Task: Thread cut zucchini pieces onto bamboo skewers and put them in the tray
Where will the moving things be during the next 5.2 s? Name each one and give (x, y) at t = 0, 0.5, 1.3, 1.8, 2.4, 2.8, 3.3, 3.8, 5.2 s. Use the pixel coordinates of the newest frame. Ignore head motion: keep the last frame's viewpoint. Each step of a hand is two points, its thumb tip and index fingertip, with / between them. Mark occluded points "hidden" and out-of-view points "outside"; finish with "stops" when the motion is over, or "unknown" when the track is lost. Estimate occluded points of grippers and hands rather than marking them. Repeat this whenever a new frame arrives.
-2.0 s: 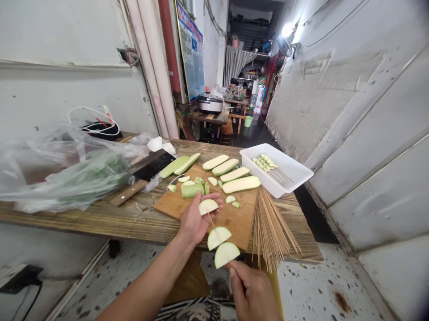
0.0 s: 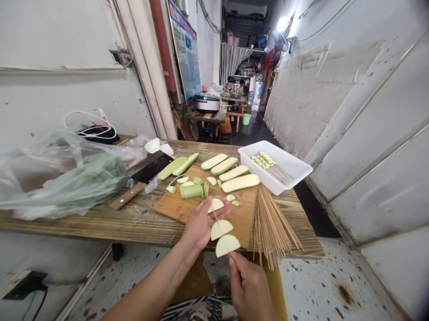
bamboo skewer with zucchini slices: (225, 237) (225, 237) (233, 230) (252, 226) (248, 227) (248, 230) (254, 229) (253, 232) (234, 243)
half-moon zucchini slice: (216, 205) (217, 207) (227, 210) (247, 206) (242, 207) (242, 209) (249, 208) (247, 210) (226, 222)
half-moon zucchini slice: (212, 180) (212, 180) (212, 180) (212, 180) (212, 180) (212, 180) (213, 176) (215, 171) (217, 201)
left hand: (214, 199)/(220, 198) (216, 201)/(223, 202) (208, 196)/(214, 193) (210, 182)/(211, 183) (209, 197)/(212, 186) (209, 198)/(214, 180) (219, 186)/(212, 180) (221, 177)/(216, 173) (213, 196)/(221, 194)
right hand: (233, 260)/(224, 266) (234, 260)/(225, 268) (243, 255)/(232, 256) (258, 250)/(251, 243) (255, 249)/(246, 243) (255, 254)/(247, 247) (261, 253)/(253, 245) (260, 257)/(251, 251) (244, 271)/(234, 272)

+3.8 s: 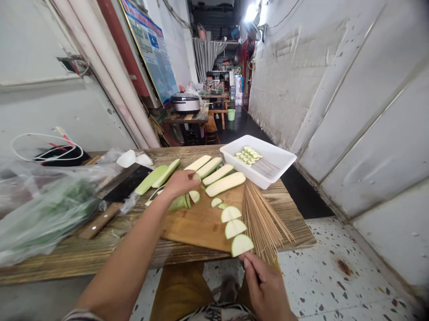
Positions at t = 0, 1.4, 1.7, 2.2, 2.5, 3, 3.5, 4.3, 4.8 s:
bamboo skewer with zucchini slices: (239, 236) (221, 252) (221, 252) (221, 252) (222, 251) (221, 249) (222, 227) (214, 241) (218, 224)
half-moon zucchini slice: (231, 214) (210, 230) (210, 230) (211, 230) (212, 229) (212, 227) (216, 205) (206, 218) (212, 203)
half-moon zucchini slice: (196, 177) (198, 210) (199, 211) (202, 214) (206, 216) (206, 216) (204, 213) (200, 207) (206, 192)
left hand: (203, 182)/(198, 178) (193, 206)/(201, 201) (196, 206)/(204, 201) (199, 209)/(208, 204) (202, 211)/(211, 206) (203, 211)/(213, 206) (211, 209)/(221, 204) (196, 197)/(207, 195) (199, 198)/(217, 198)
right hand: (248, 263)/(238, 258) (232, 281)/(222, 284) (233, 280)/(221, 278) (232, 280)/(222, 279) (233, 278)/(223, 279) (232, 275)/(227, 285) (230, 251)/(222, 252) (226, 264)/(220, 276) (228, 247)/(222, 251)

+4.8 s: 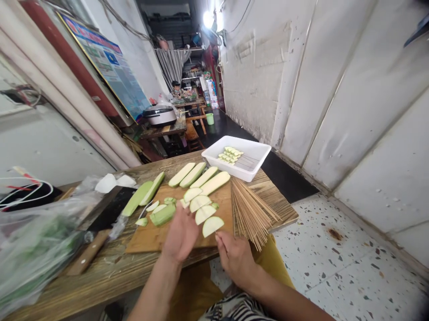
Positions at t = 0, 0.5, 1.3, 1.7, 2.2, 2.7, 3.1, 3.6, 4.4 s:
bamboo skewer with zucchini slices: (208, 220) (208, 216) (210, 217) (209, 221) (207, 227) (206, 229) stops
half-moon zucchini slice: (200, 203) (199, 200) (200, 199) (198, 202) (192, 208) (192, 210) (192, 212) (194, 210) (193, 217)
half-moon zucchini slice: (192, 194) (193, 192) (193, 190) (191, 194) (185, 200) (186, 199) (178, 206) (179, 204) (182, 206)
left hand: (185, 202)/(203, 198) (210, 210)/(218, 209) (212, 211)/(223, 212) (189, 203)/(205, 199) (199, 204)/(211, 202) (185, 199)/(196, 197) (189, 200)/(198, 203) (189, 199)/(202, 202) (169, 194)/(187, 195)
right hand: (220, 237)/(216, 244) (217, 235)/(213, 236) (220, 233)/(215, 240) (219, 238)/(214, 242) (217, 243)/(212, 249) (216, 244)/(213, 253) (216, 245)/(212, 256) (217, 243)/(212, 251) (218, 246)/(212, 252)

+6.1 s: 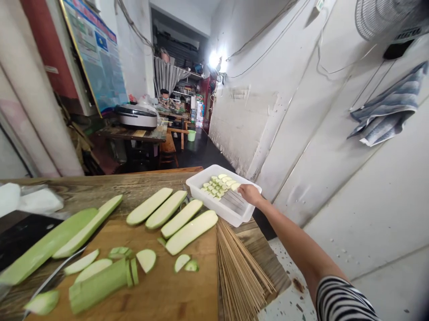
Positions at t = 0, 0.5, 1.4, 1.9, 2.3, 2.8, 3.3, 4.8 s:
half-moon zucchini slice: (229, 182) (218, 182) stops
half-moon zucchini slice: (225, 178) (214, 178) stops
small zucchini slice: hidden hidden (147, 262) (152, 260) (128, 241) (161, 269) (155, 277) (155, 277)
thin bamboo skewer: hidden hidden (243, 237) (245, 245) (248, 266) (212, 301) (213, 312) outside
half-moon zucchini slice: hidden hidden hidden hidden hidden hidden (132, 269) (121, 301)
right hand: (236, 190)/(236, 188) (220, 202)/(219, 198) (249, 246)/(251, 252) (256, 248)/(258, 255) (259, 281)/(250, 269) outside outside outside

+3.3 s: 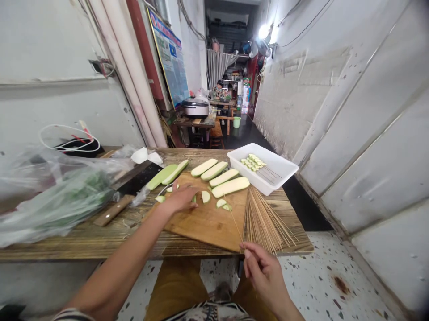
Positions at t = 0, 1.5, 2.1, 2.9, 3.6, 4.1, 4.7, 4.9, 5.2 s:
thin bamboo skewer: (237, 229) (203, 239) (204, 239) (205, 240) (205, 235) (205, 232) (206, 232) (206, 230) (207, 228)
half-moon zucchini slice: (194, 199) (190, 203) (186, 204) (188, 205) (196, 205) (198, 203) (201, 206) stops
left hand: (196, 205)/(203, 193) (181, 196)/(191, 192) (175, 196)/(186, 191) (178, 197)/(188, 196) (191, 193)/(199, 195) (195, 195)/(202, 195) (200, 197)/(205, 197) (201, 197)/(207, 198) (202, 198)/(209, 199)
right hand: (246, 251)/(238, 246) (214, 263)/(205, 250) (215, 262)/(205, 248) (214, 264)/(206, 246) (204, 237)/(197, 236) (204, 233)/(196, 231) (206, 233)/(197, 235) stops

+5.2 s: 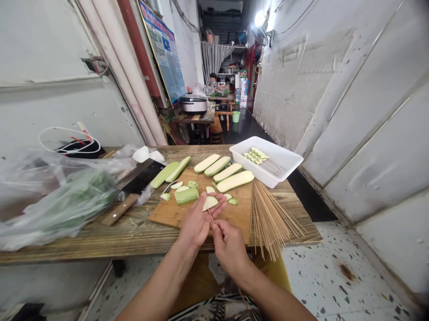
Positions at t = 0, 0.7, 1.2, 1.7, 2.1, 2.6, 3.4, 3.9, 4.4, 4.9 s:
thin bamboo skewer: (214, 223) (216, 223) (221, 221) (216, 230) (230, 223) (234, 220) (222, 226) (216, 234) stops
half-moon zucchini slice: (210, 202) (212, 205) (219, 211) (208, 205) (229, 215) (234, 214) (224, 228) (217, 235) stops
half-moon zucchini slice: hidden hidden hidden hidden (194, 193) (197, 194) (187, 186) (194, 193) stops
left hand: (207, 193)/(215, 194) (209, 196)/(216, 198) (214, 200)/(222, 202) (204, 196)/(214, 195) (220, 207)/(231, 208) (201, 199)/(203, 185) (181, 184)/(193, 177) (183, 190)/(197, 183) (186, 192)/(197, 182) (188, 192)/(197, 182)
right hand: (216, 226)/(208, 232) (216, 226)/(211, 236) (218, 223)/(212, 232) (219, 237)/(214, 238) (231, 231)/(226, 239) (239, 226)/(233, 233) (232, 240)/(226, 247) (224, 250)/(219, 257) stops

